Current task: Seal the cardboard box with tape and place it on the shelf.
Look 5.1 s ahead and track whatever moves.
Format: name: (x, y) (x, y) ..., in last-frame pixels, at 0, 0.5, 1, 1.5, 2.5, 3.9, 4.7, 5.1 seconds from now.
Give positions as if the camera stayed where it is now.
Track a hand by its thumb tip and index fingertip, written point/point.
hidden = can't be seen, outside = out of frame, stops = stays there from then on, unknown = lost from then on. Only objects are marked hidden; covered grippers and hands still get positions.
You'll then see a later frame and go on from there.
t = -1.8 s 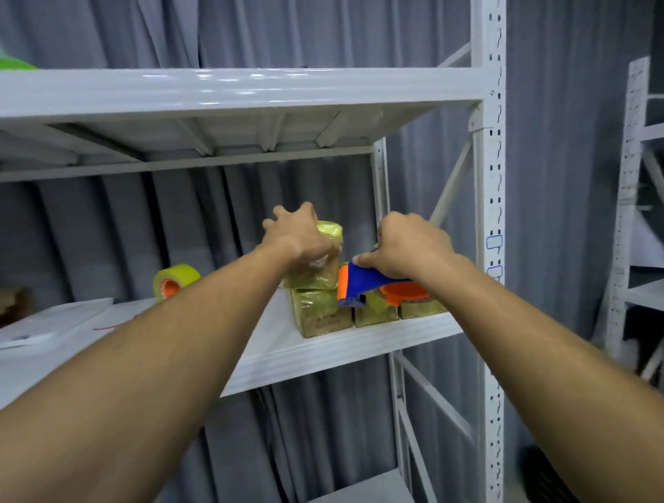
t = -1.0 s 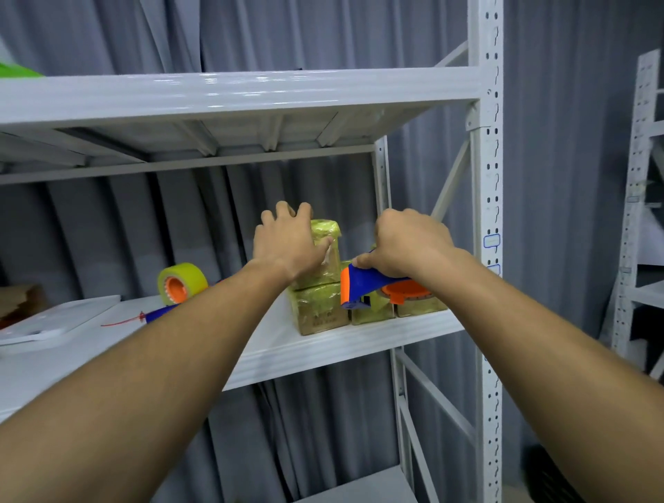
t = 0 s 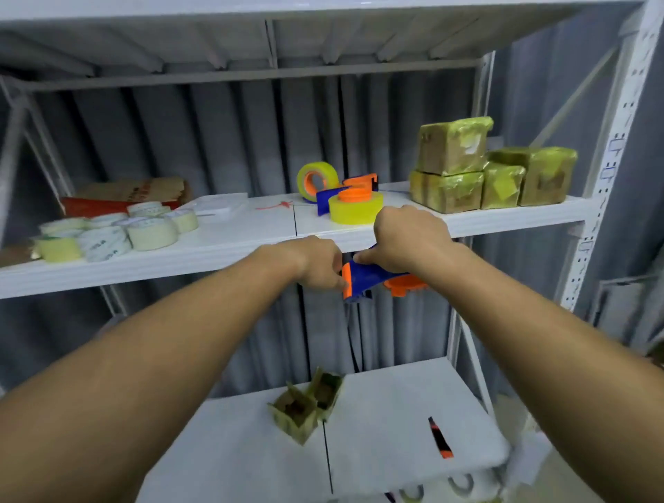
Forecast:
blue and orange tape dispenser: (384, 278) (313, 363) (298, 364) (301, 399) (302, 443) (280, 480) (277, 450) (270, 450)
yellow-taped cardboard box with label: (296, 415) (296, 415) (296, 415) (296, 415) (267, 451) (258, 490) (268, 496) (267, 495)
left hand: (347, 287)/(332, 280) (280, 374)/(271, 375) (281, 383)/(275, 387) (278, 419)/(290, 389) (284, 445)/(274, 425) (256, 468)/(259, 466) (265, 492)/(267, 466) (263, 488)/(262, 467)
right hand: (352, 257)/(386, 240) (297, 348)/(317, 334) (288, 350)/(305, 341) (291, 393)/(305, 386) (289, 435)/(304, 430) (272, 476)/(282, 467) (266, 442)/(278, 438) (263, 439)/(271, 444)

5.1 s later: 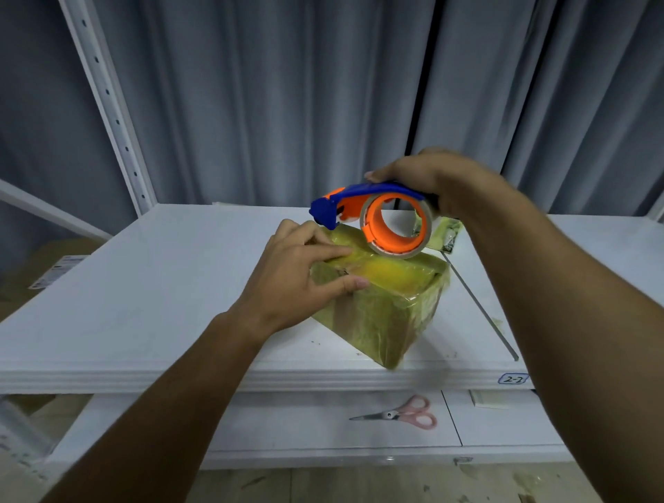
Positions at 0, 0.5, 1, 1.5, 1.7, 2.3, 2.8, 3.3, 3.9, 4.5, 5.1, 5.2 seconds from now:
blue and orange tape dispenser: (379, 209) (376, 215) (376, 216) (376, 215) (376, 216) (376, 215) (376, 216) (375, 215) (389, 219) (390, 220) (397, 221) (407, 218)
left hand: (367, 277)/(351, 248) (312, 221)/(320, 213) (324, 234)/(329, 230) (324, 229)/(325, 230) (325, 234)/(325, 235) (325, 236)/(334, 229) (321, 234)/(328, 235) (326, 238)/(333, 237) (328, 240)/(337, 232) (324, 226)/(336, 228) (328, 243)/(339, 233) (332, 239)/(336, 233)
right hand: (365, 174)/(383, 192) (358, 180)/(377, 194) (358, 179)/(380, 192) (359, 177)/(381, 190) (358, 178)/(380, 190) (359, 176)/(382, 188) (359, 176)/(382, 189) (359, 176)/(383, 189) (370, 179)/(396, 191) (373, 180)/(398, 194) (376, 180)/(400, 193) (386, 178)/(411, 191)

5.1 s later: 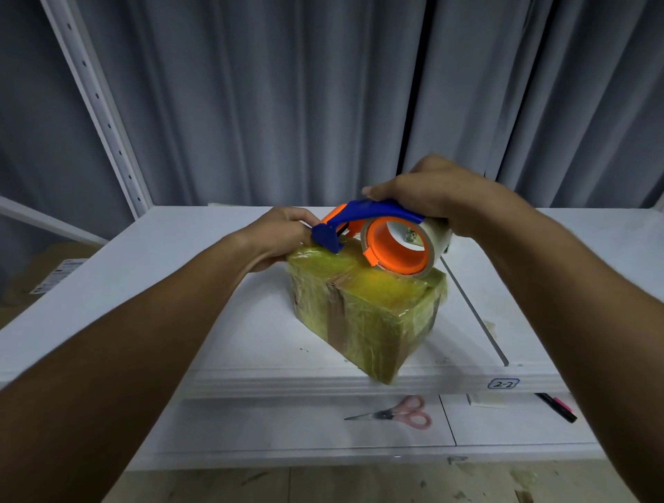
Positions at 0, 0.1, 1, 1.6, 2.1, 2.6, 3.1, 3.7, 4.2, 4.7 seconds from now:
blue and orange tape dispenser: (382, 228) (392, 225) (407, 238) (409, 237) (398, 244) (427, 251) (423, 259) (433, 267) (426, 257) (436, 265)
yellow-taped cardboard box with label: (365, 308) (362, 307) (338, 291) (334, 283) (334, 280) (322, 261) stops
left hand: (316, 248)/(327, 238) (320, 244)/(324, 238) (303, 233)/(324, 226) (317, 237)/(324, 237) (337, 273)/(341, 239) (330, 256)/(338, 224) (349, 279)/(370, 227) (349, 282)/(366, 229) (343, 285)/(362, 235) (339, 278)/(361, 231)
right hand: (359, 187)/(385, 199) (369, 185)/(396, 197) (390, 198)/(414, 211) (391, 198)/(415, 209) (391, 204)/(412, 216) (413, 213)/(433, 228) (410, 224)/(428, 245) (410, 238)/(439, 246) (403, 227)/(434, 227) (412, 236)/(440, 238)

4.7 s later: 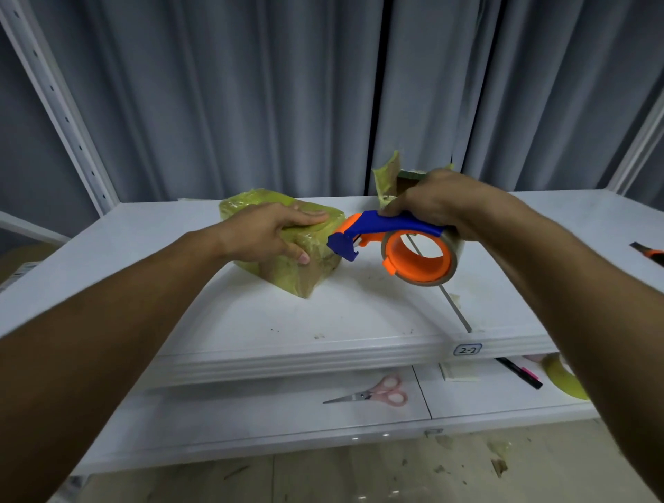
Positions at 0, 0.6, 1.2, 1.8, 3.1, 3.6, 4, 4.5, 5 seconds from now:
blue and orange tape dispenser: (397, 239) (382, 229) (386, 248) (418, 226) (322, 219) (323, 221) (357, 224) (350, 234) (345, 237)
yellow-taped cardboard box with label: (285, 242) (284, 242) (279, 242) (300, 249) (283, 258) stops
left hand: (307, 259)/(327, 213) (310, 263)/(329, 216) (309, 249)/(325, 218) (331, 235)/(325, 227) (264, 217)/(276, 219) (267, 202)/(270, 212) (251, 200)/(250, 208) (252, 206)/(250, 215) (256, 216)/(229, 210)
right hand: (372, 211)/(401, 213) (357, 203)/(384, 205) (367, 217)/(390, 216) (403, 180)/(428, 195) (315, 174)/(345, 201) (314, 182)/(346, 203) (348, 181)/(377, 200) (339, 191)/(370, 212) (333, 199)/(364, 214)

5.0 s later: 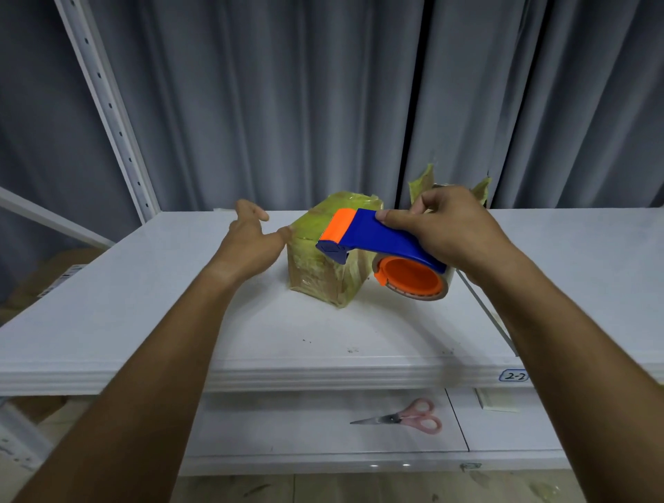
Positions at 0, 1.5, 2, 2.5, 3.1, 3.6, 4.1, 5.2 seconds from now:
blue and orange tape dispenser: (386, 247) (411, 254) (415, 256) (416, 251) (417, 246) (435, 247) (411, 254) (386, 272)
yellow-taped cardboard box with label: (330, 252) (350, 246) (355, 245) (350, 246) (338, 245) stops
left hand: (292, 224)/(267, 218) (309, 248)/(329, 225) (332, 245)/(338, 238) (333, 247)/(338, 239) (339, 241)/(341, 243) (338, 241)/(340, 241) (338, 243)/(341, 241) (349, 241)/(351, 244)
right hand: (375, 207)/(406, 224) (398, 220)/(429, 236) (400, 228)/(430, 241) (377, 227)/(421, 222) (378, 224)/(418, 215) (406, 217)/(443, 228) (375, 231)/(411, 219) (383, 235)/(386, 225)

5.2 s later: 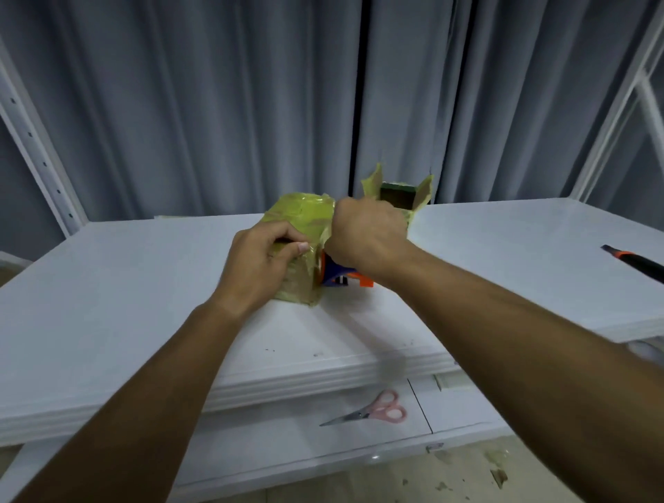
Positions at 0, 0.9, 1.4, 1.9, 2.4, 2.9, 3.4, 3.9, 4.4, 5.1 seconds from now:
blue and orange tape dispenser: (344, 272) (377, 260) (389, 250) (386, 251) (386, 248) (397, 246) (402, 242) (393, 235) (367, 226) (352, 225)
yellow-taped cardboard box with label: (297, 248) (303, 248) (292, 257) (290, 255) (287, 250) (290, 254) (301, 255) (310, 254) (308, 261) (308, 261)
left hand: (305, 243)/(308, 246) (317, 251)/(299, 237) (277, 258)/(276, 234) (263, 254)/(271, 234) (302, 259)/(308, 217) (280, 251)/(295, 239) (357, 261)/(341, 232) (291, 261)/(300, 229) (288, 208)/(309, 202) (287, 224)/(301, 229)
right hand: (339, 235)/(341, 225) (349, 229)/(384, 223) (361, 214)/(394, 210) (358, 214)/(390, 211) (355, 210)/(390, 211) (364, 212)/(400, 216) (372, 206)/(406, 212) (367, 194)/(401, 208) (350, 182)/(378, 197) (337, 184)/(367, 196)

